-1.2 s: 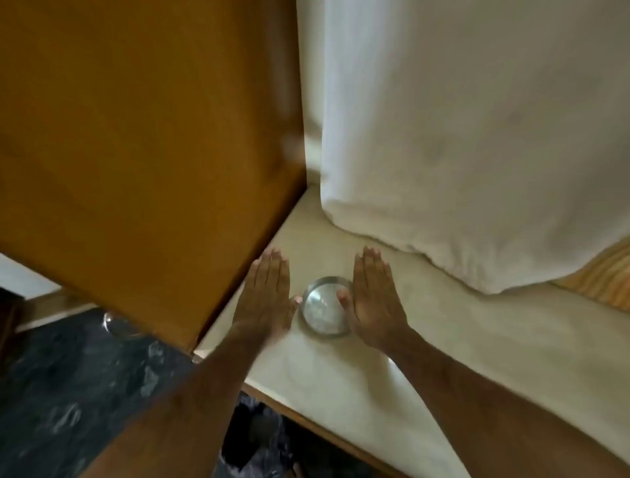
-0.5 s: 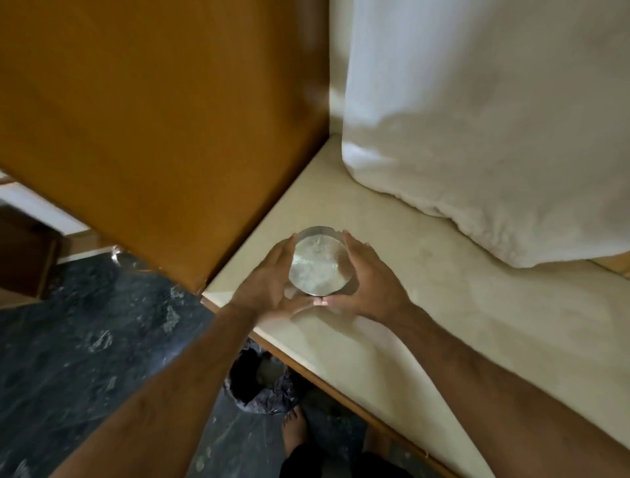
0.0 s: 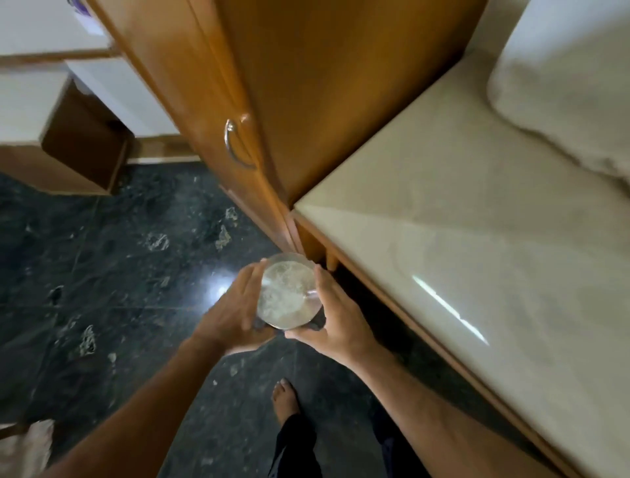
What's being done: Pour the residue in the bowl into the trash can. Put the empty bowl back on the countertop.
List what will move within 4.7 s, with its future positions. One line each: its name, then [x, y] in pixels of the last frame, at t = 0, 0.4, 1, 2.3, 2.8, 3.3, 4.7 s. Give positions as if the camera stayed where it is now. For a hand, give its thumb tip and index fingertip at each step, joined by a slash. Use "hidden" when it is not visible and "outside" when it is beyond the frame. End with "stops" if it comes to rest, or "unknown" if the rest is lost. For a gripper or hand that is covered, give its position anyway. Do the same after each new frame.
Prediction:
stainless steel bowl: [288, 291] [303, 304] [311, 299] [312, 302] [308, 306] [315, 305] [277, 255]
left hand: [283, 334]/[266, 261] [299, 322]/[291, 296] [290, 281]/[297, 291] [291, 296]/[302, 299] [290, 299]/[301, 302] [293, 302]/[301, 305] [226, 243]/[251, 231]
right hand: [285, 337]/[315, 264] [312, 321]/[321, 297] [313, 296]/[322, 303] [290, 328]/[302, 293] [288, 331]/[300, 292] [292, 343]/[302, 303] [315, 256]/[305, 236]

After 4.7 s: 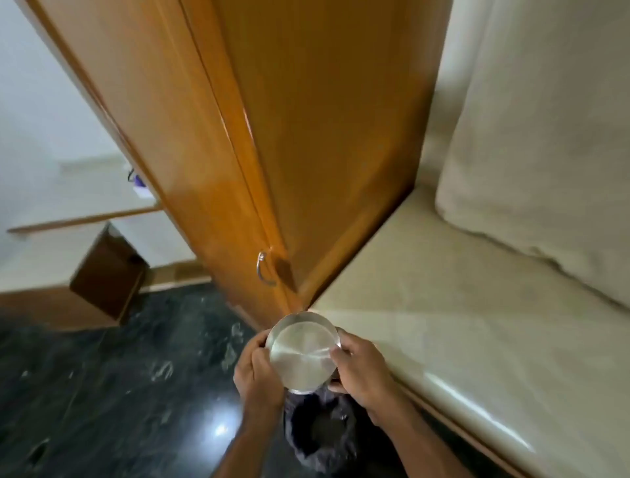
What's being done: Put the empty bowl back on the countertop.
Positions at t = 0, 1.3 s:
stainless steel bowl: [303, 352] [424, 289]
left hand: [262, 347]/[281, 335] [435, 324]/[404, 271]
right hand: [332, 350]/[321, 335] [421, 325]/[446, 283]

